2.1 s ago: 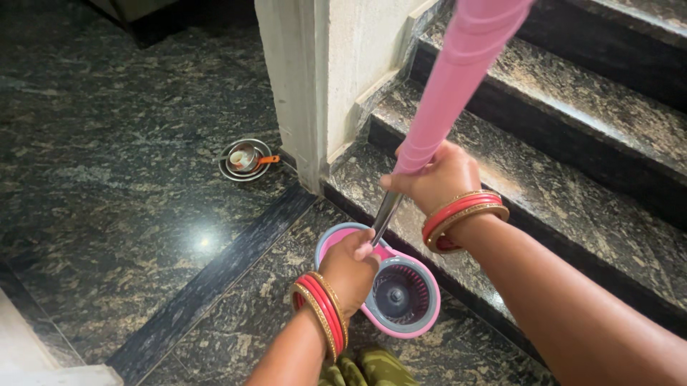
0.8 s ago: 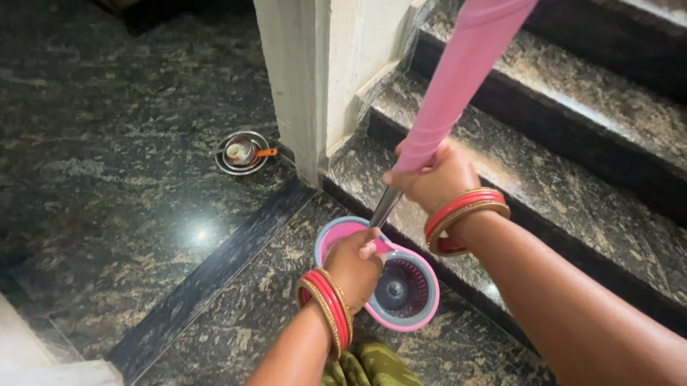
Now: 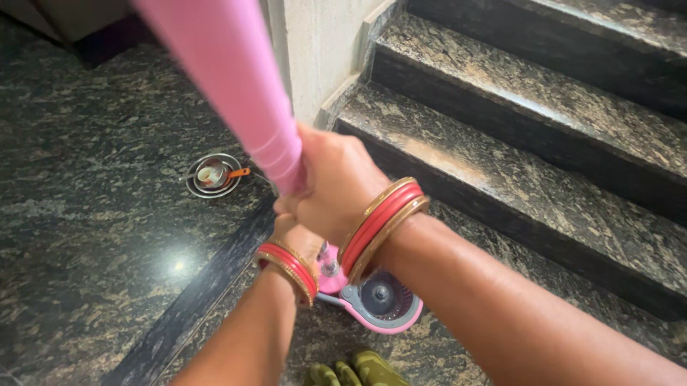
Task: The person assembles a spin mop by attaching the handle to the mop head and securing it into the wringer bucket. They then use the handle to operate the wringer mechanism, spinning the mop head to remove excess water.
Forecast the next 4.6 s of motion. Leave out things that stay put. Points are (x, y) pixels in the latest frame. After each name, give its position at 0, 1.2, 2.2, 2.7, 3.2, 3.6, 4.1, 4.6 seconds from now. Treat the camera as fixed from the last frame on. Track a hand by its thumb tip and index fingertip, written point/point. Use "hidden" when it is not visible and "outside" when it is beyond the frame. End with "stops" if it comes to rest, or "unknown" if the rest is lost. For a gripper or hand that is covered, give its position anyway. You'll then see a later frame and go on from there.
pink spin mop with steel pole: (286, 172) (183, 215) outside (242, 256) (432, 215) (547, 189) (573, 207) (523, 193)
left hand: (342, 211)/(320, 192) (221, 196)/(217, 198) outside/(36, 216) (283, 273)/(286, 269) (442, 265)/(426, 218) (442, 260)/(429, 235) (451, 268)/(443, 253) (446, 287)/(450, 274)
right hand: (287, 198)/(278, 150) (302, 268)/(293, 212) (208, 304)/(205, 275) (322, 304)/(317, 284) (414, 266)/(412, 242) (508, 216)/(526, 200) (521, 224)/(539, 229) (503, 226)/(499, 203)

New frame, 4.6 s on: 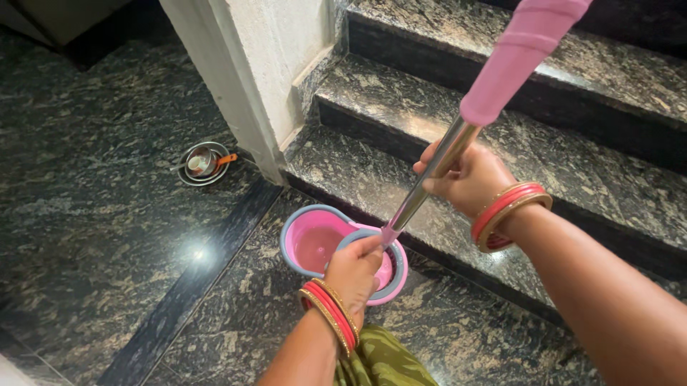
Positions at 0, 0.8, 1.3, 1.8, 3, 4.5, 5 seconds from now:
pink spin mop with steel pole: (451, 148) (454, 140) (452, 155) (449, 140) (484, 65) (459, 131) (425, 202)
left hand: (381, 251)/(390, 239) (386, 254)/(388, 241) (391, 239)/(391, 223) (391, 236)/(389, 208) (472, 111)/(479, 90) (442, 148)/(444, 143) (397, 230)/(400, 214)
right hand: (425, 184)/(424, 161) (407, 172)/(417, 160) (401, 176)/(413, 165) (413, 161)/(427, 158) (447, 73)/(474, 73) (429, 138)/(470, 111) (391, 223)/(393, 211)

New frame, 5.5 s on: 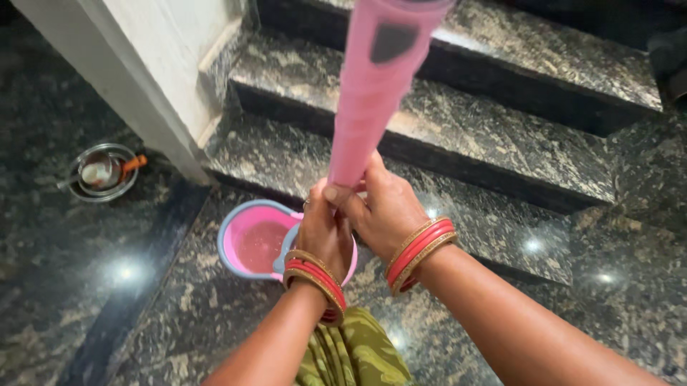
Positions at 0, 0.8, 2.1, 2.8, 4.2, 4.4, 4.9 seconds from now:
pink spin mop with steel pole: (350, 161) outside (362, 178) (348, 149) outside (415, 20) (378, 139)
left hand: (346, 195)/(346, 177) outside (344, 179)/(359, 182) (342, 187)/(348, 160) (407, 61)/outside (397, 87)/(389, 48) (338, 140)/(373, 136)
right hand: (331, 189)/(346, 158) outside (338, 197)/(350, 169) (328, 183)/(338, 150) outside outside (350, 150)/(372, 121)

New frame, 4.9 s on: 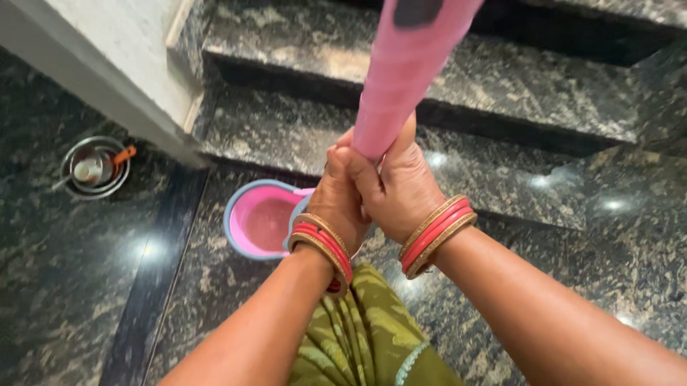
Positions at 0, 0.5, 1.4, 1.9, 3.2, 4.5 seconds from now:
pink spin mop with steel pole: (376, 134) (329, 186) (351, 40) outside (361, 175) (357, 58)
left hand: (330, 141)/(370, 124) (326, 227)/(323, 195) (356, 85)/(343, 13) outside (331, 184)/(353, 181) (361, 104)/(352, 73)
right hand: (344, 157)/(366, 118) (307, 219)/(308, 185) (305, 77)/(315, 23) outside (325, 207)/(331, 187) (322, 101)/(330, 55)

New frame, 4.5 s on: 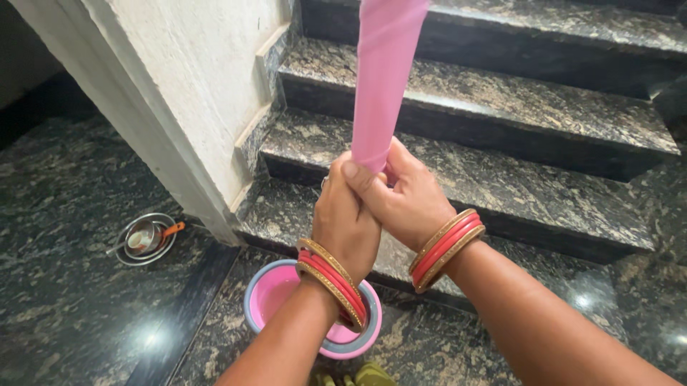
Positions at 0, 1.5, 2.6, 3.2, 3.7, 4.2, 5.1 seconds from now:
pink spin mop with steel pole: (370, 148) (374, 195) (357, 204) (376, 149) (403, 61) (394, 73) (368, 224)
left hand: (371, 173)/(368, 158) (333, 205)/(373, 204) (354, 249)/(349, 225) (379, 173)/(364, 147) (408, 83)/(390, 36) (388, 134)/(379, 91) (361, 266)/(359, 259)
right hand: (347, 169)/(355, 147) (350, 208)/(363, 187) (343, 238)/(350, 211) (353, 172)/(361, 151) (373, 73)/(366, 56) (374, 50)/(388, 41) (336, 235)/(358, 215)

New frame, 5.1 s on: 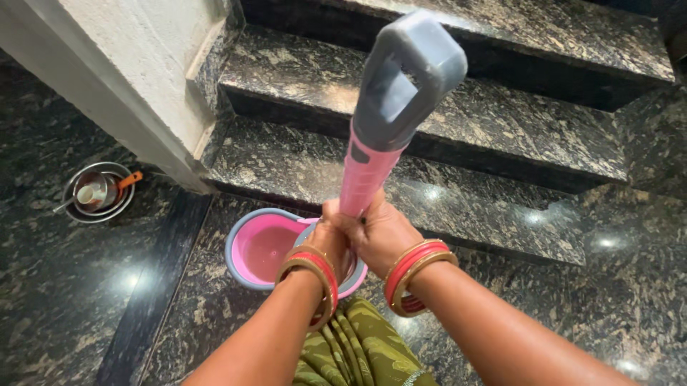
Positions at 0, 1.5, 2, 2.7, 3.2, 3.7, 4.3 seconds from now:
pink spin mop with steel pole: (363, 184) outside outside (391, 133) (373, 181) (357, 146) (407, 49)
left hand: (354, 230)/(351, 221) (485, 35)/outside (448, 13)/outside (340, 149)/(389, 147) (354, 237)/(346, 209) (355, 203)/(350, 179) (410, 83)/(398, 40)
right hand: (329, 206)/(352, 177) (410, 8)/outside outside (362, 144)/(402, 109) (344, 210)/(355, 180) (338, 178)/(358, 141) (371, 70)/(371, 33)

